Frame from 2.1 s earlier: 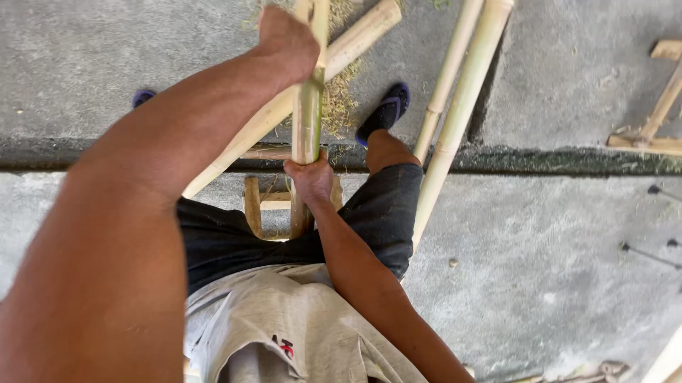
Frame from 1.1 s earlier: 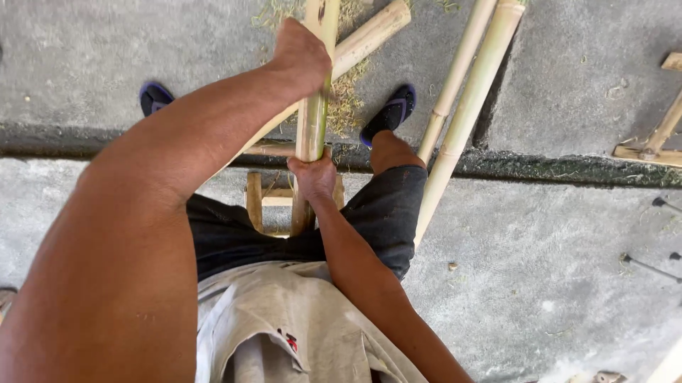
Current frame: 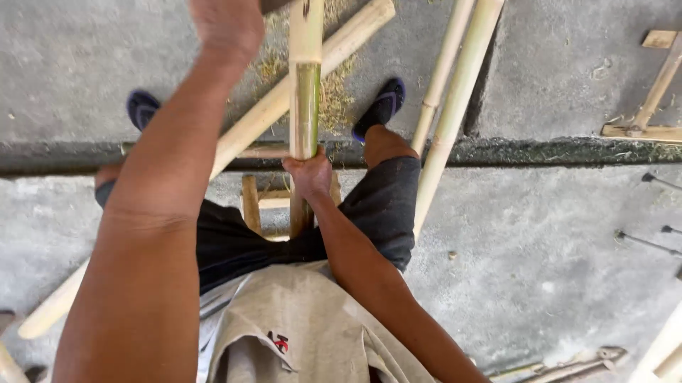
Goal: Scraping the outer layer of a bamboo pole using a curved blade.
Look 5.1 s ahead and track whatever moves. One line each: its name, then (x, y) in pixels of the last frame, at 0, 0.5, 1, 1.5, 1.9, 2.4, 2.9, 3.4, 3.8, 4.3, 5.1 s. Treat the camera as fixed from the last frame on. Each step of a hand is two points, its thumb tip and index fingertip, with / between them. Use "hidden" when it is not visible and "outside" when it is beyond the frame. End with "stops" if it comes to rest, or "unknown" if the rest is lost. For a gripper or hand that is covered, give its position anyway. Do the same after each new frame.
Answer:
curved metal blade: (275, 4) (308, 64) (320, 66) (318, 63) (320, 60) (322, 93) (323, 159) (322, 206) (324, 96) (324, 76) (326, 177)
left hand: (252, 31)/(251, 18) (296, 102)/(286, 100) (287, 78)/(283, 86) (297, 73)/(292, 80) (295, 70)/(286, 69) (298, 102)/(289, 103) (302, 169)/(290, 168) (304, 219)/(294, 206) (300, 104)/(292, 101) (302, 85)/(295, 78) (306, 187)/(298, 184)
right hand: (290, 160)/(306, 150) (296, 160)/(310, 148) (359, 69)/(371, 40) (349, 65)/(351, 62) (349, 65)/(353, 63) (351, 98)/(352, 95) (351, 160)/(356, 156) (349, 205)/(353, 198) (353, 98)/(357, 99) (354, 80)/(356, 75) (353, 177)/(357, 171)

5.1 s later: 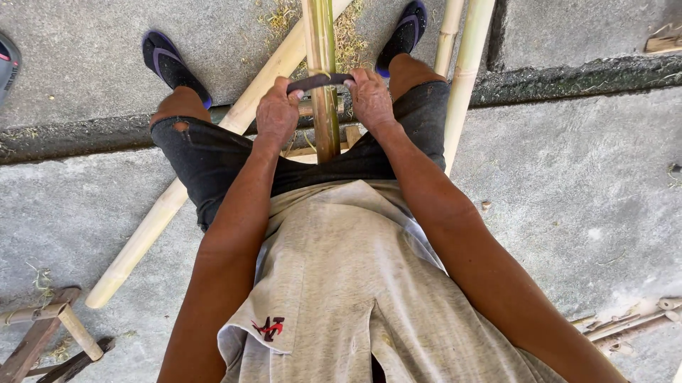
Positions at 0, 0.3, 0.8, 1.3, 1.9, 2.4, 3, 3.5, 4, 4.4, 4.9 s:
curved metal blade: (319, 81) (319, 107) (315, 14) outside (314, 32) (321, 101) outside (312, 4) (317, 85) (317, 94) outside
left hand: (298, 91)/(290, 90) (302, 120)/(294, 117) (293, 24)/(284, 30) outside (294, 44)/(283, 45) (303, 117)/(294, 115) (292, 7)/(283, 12) (289, 12)/(280, 15) (299, 95)/(287, 97) (295, 102)/(290, 108) outside
right hand: (347, 80)/(351, 75) (348, 106)/(353, 105) (341, 13)/(347, 16) outside (341, 32)/(346, 28) (348, 99)/(351, 93) outside (341, 7)/(343, 8) (344, 85)/(349, 84) (343, 101)/(349, 102) outside

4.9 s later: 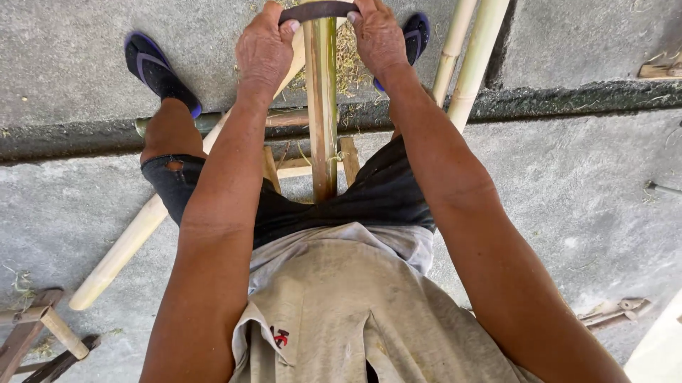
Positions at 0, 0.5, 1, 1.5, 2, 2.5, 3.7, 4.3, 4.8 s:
curved metal blade: (319, 10) (319, 75) (320, 148) (317, 141) (319, 143) outside (330, 89) (321, 131) (321, 9)
left hand: (292, 22)/(281, 21) (296, 85)/(286, 88) (300, 152)/(291, 149) (295, 149)/(292, 145) (298, 153)/(289, 148) (302, 9)/(295, 4) (309, 99)/(301, 103) (303, 140)/(296, 140) (298, 23)/(286, 22)
right hand: (350, 12)/(354, 2) (347, 76)/(353, 73) (347, 149)/(350, 141) (346, 135)/(350, 132) (350, 143)/(352, 134) outside (359, 93)/(370, 96) (347, 134)/(363, 135) (351, 11)/(362, 10)

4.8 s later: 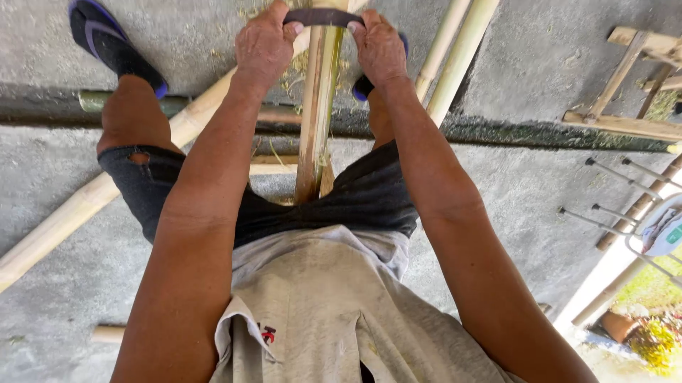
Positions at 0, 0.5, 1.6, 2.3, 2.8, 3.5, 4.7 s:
curved metal blade: (324, 17) (316, 75) (327, 30) (310, 159) (315, 40) (311, 69) (289, 181)
left hand: (300, 25)/(288, 22) (294, 81)/(283, 82) (301, 35)/(288, 34) (287, 161)/(277, 161) (295, 48)/(286, 54) (291, 76)/(285, 79) (270, 186)/(263, 184)
right hand: (351, 26)/(359, 27) (342, 79)/(352, 78) (354, 34)/(359, 29) (334, 161)/(343, 160) (346, 48)/(358, 56) (340, 76)/(351, 79) (315, 190)/(325, 192)

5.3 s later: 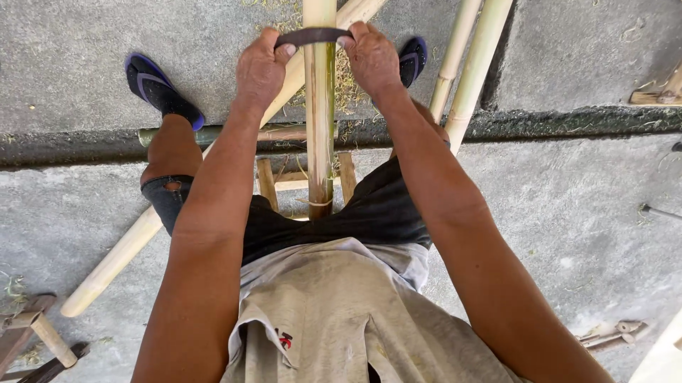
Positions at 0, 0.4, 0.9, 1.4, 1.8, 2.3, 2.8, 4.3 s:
curved metal blade: (314, 35) (313, 143) (312, 48) (308, 52) (311, 100) (317, 171) (314, 84) (315, 177)
left hand: (292, 46)/(284, 51) (296, 150)/(289, 149) (292, 61)/(281, 65) (293, 68)/(289, 69) (296, 108)/(289, 107) (303, 177)/(299, 175) (298, 93)/(289, 96) (302, 178)/(297, 177)
right hand: (343, 38)/(355, 42) (339, 144)/(352, 150) (338, 53)/(355, 57) (336, 55)/(351, 57) (337, 105)/(351, 105) (343, 177)/(354, 179) (341, 85)/(358, 93) (338, 182)/(349, 182)

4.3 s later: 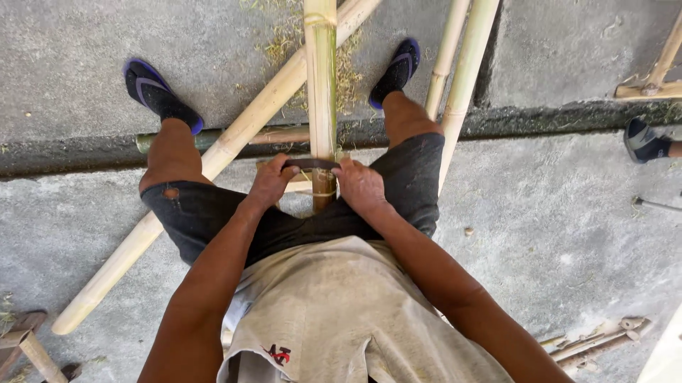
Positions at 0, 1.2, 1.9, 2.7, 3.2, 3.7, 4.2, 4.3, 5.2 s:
curved metal blade: (311, 163) (305, 39) (303, 40) (303, 36) (301, 99) (308, 81) (303, 54) (302, 75) (310, 100)
left hand: (298, 165)/(293, 165) (295, 49)/(288, 51) (295, 56)/(292, 56) (296, 53)/(290, 56) (294, 112)/(291, 113) (295, 87)/(292, 98) (296, 74)/(290, 77) (293, 80)/(288, 83) (297, 102)/(296, 113)
right hand: (334, 166)/(345, 166) (332, 40)/(346, 46) (329, 46)/(343, 49) (328, 38)/(340, 41) (324, 98)/(335, 102) (339, 79)/(345, 87) (326, 57)/(340, 62) (327, 69)/(340, 73) (335, 99)/(348, 108)

